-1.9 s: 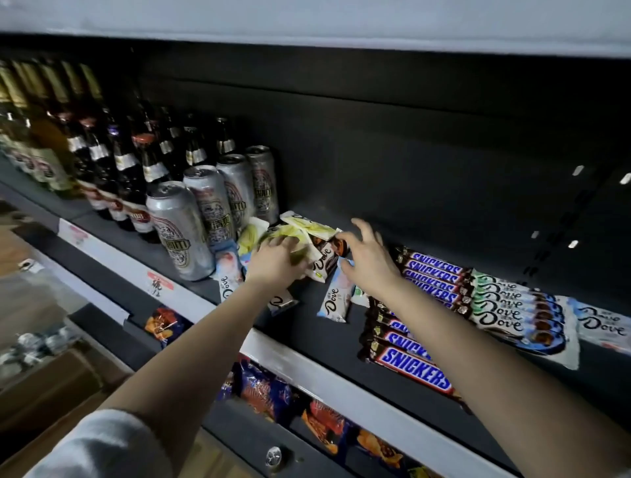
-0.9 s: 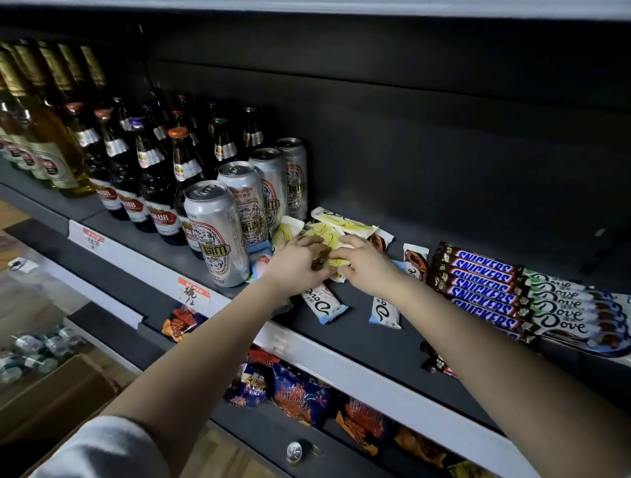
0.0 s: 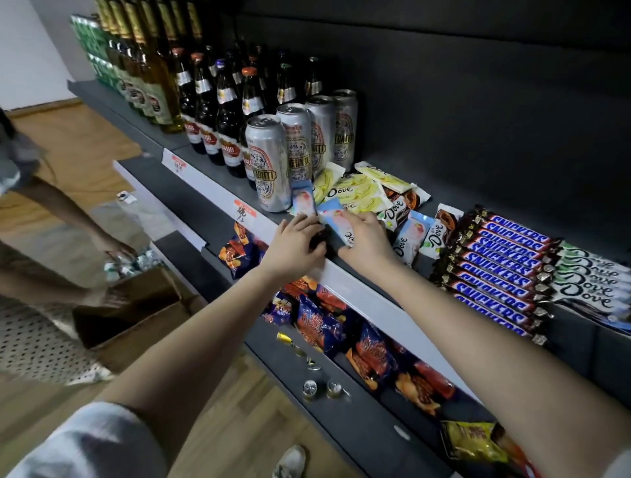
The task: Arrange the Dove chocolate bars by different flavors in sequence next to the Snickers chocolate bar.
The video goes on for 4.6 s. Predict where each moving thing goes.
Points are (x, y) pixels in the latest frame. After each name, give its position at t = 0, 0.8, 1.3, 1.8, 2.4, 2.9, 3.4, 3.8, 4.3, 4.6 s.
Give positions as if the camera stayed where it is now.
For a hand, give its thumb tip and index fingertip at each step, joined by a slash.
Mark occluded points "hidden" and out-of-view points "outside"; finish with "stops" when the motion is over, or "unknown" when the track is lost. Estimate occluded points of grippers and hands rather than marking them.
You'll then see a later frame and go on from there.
blue and pink Dove bar: (338, 223) (443, 189) (528, 277) outside outside outside outside outside outside outside
left hand: (324, 241)/(324, 219) (443, 212)/(439, 219) (525, 258)/(540, 252) outside outside outside outside outside outside outside
right hand: (342, 246)/(342, 208) (439, 226)/(461, 180) (554, 317)/(564, 257) outside outside outside outside outside outside outside

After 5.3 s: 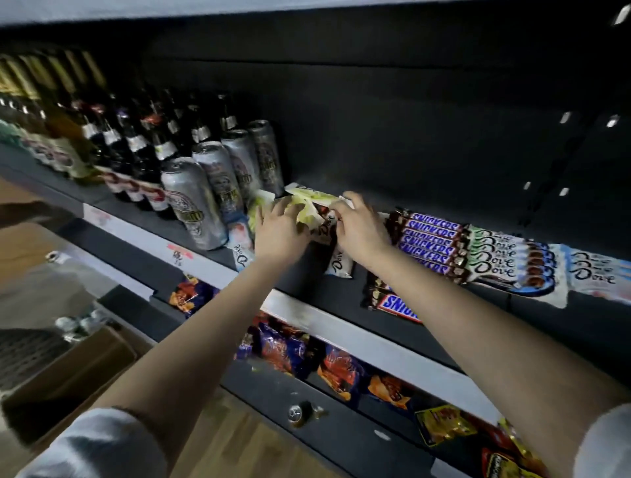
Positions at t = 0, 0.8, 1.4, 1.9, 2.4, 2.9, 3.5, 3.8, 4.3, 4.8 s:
blue and pink Dove bar: (241, 243) (241, 242) (263, 217) (338, 203) (480, 237) outside (614, 310) (601, 297) stops
left hand: (301, 223)/(298, 200) (220, 258)/(231, 238) (245, 244)/(251, 238) (317, 218)/(328, 212) (462, 233)/(469, 211) (603, 328)/outside (588, 309)/(602, 288) (571, 295)/(582, 273) (566, 290)/(573, 266) (571, 290)/(558, 256)
right hand: (341, 221)/(331, 204) (238, 260)/(241, 235) (273, 249)/(264, 200) (351, 230)/(340, 187) (502, 266)/(510, 230) outside outside outside outside/(628, 295) (630, 314)/outside

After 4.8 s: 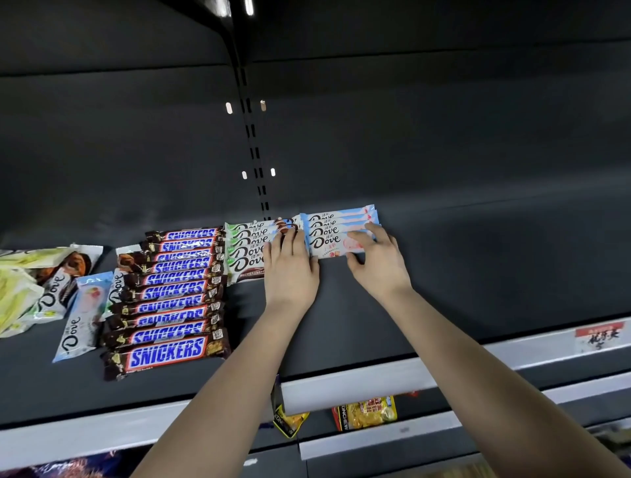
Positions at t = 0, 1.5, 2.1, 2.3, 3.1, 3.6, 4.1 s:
blue and pink Dove bar: (84, 315) (77, 306) (64, 319) (32, 348) (29, 301) (210, 236) (330, 246)
left hand: (312, 252)/(296, 227) (72, 333)/(50, 314) (45, 367)/outside (5, 397)/outside outside (176, 257)/(172, 224) (314, 259)/(309, 227)
right hand: (351, 252)/(349, 231) (71, 321)/(70, 317) (92, 318)/(64, 307) (59, 345)/(20, 316) (53, 314)/(14, 278) (244, 256)/(229, 223) (366, 269)/(355, 241)

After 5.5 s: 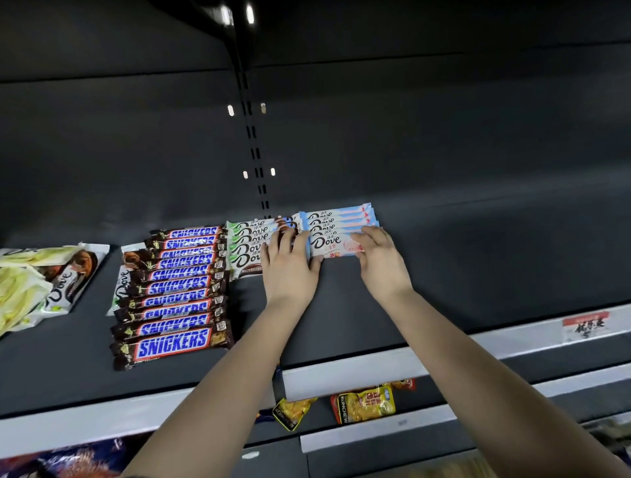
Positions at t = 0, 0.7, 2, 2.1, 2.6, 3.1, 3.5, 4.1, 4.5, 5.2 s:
yellow Dove bar: (1, 324) (1, 324) (1, 324) outside (7, 335) outside (80, 256) (263, 220) (379, 231) (427, 258)
left hand: (316, 252)/(305, 231) (315, 244)/(297, 217) outside outside outside outside (40, 289)/(9, 263) (228, 241)/(217, 212) (358, 245)/(350, 215) (414, 266)/(406, 239)
right hand: (366, 252)/(354, 232) (338, 251)/(335, 231) outside outside outside (21, 318)/outside (111, 265)/(81, 234) (294, 238)/(285, 205) (439, 264)/(415, 226) (467, 272)/(455, 249)

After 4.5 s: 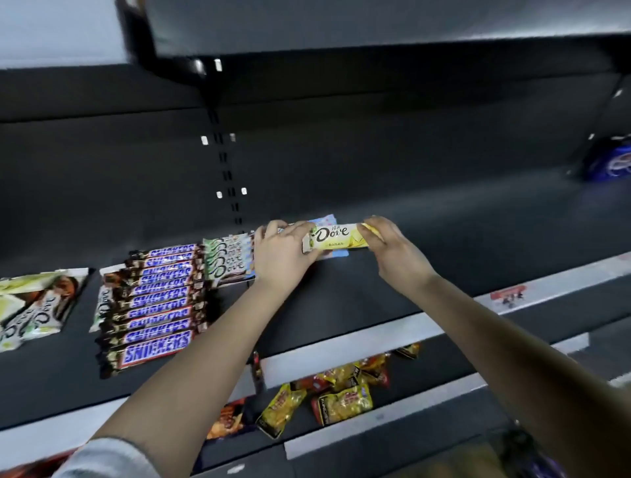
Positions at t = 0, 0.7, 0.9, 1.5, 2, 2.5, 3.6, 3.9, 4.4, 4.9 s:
yellow Dove bar: (339, 237) (390, 257) (389, 254) (370, 232) (356, 218) (357, 219) (374, 243) (377, 244) (369, 237) (363, 216)
left hand: (320, 247)/(312, 223) (370, 263)/(362, 242) (370, 260)/(361, 238) (355, 240)/(344, 220) (351, 236)/(327, 214) (350, 235)/(328, 214) (367, 247)/(356, 224) (362, 248)/(357, 232) (353, 243)/(341, 221) (352, 243)/(336, 218)
right hand: (390, 260)/(367, 229) (415, 265)/(404, 246) (413, 259)/(402, 242) (395, 237)/(383, 222) (384, 226)/(368, 209) (372, 224)/(367, 214) (382, 245)/(382, 244) (381, 250)/(376, 236) (378, 247)/(369, 229) (371, 230)/(350, 205)

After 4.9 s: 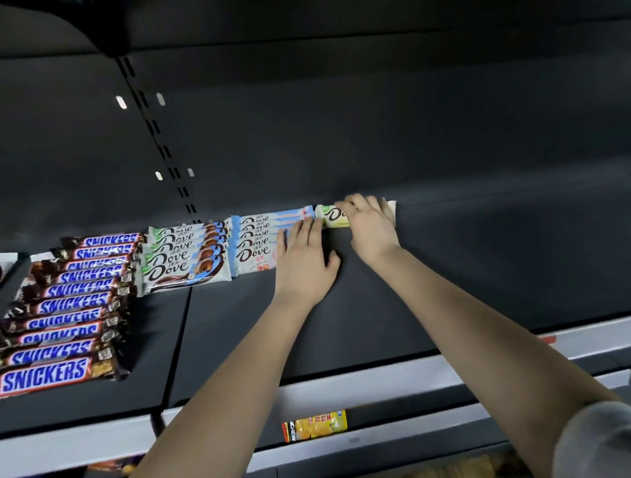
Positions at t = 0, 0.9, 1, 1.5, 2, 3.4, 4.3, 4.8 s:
yellow Dove bar: (347, 214) (346, 211) (345, 213) (345, 214) (345, 215) (267, 234) hidden hidden
left hand: (331, 247)/(315, 213) (327, 247)/(304, 214) (327, 247)/(304, 215) (325, 248)/(304, 216) (325, 248)/(304, 216) outside outside outside
right hand: (361, 230)/(337, 196) (347, 220)/(337, 203) (347, 221)/(336, 203) (348, 222)/(336, 202) (340, 225)/(335, 203) outside outside outside

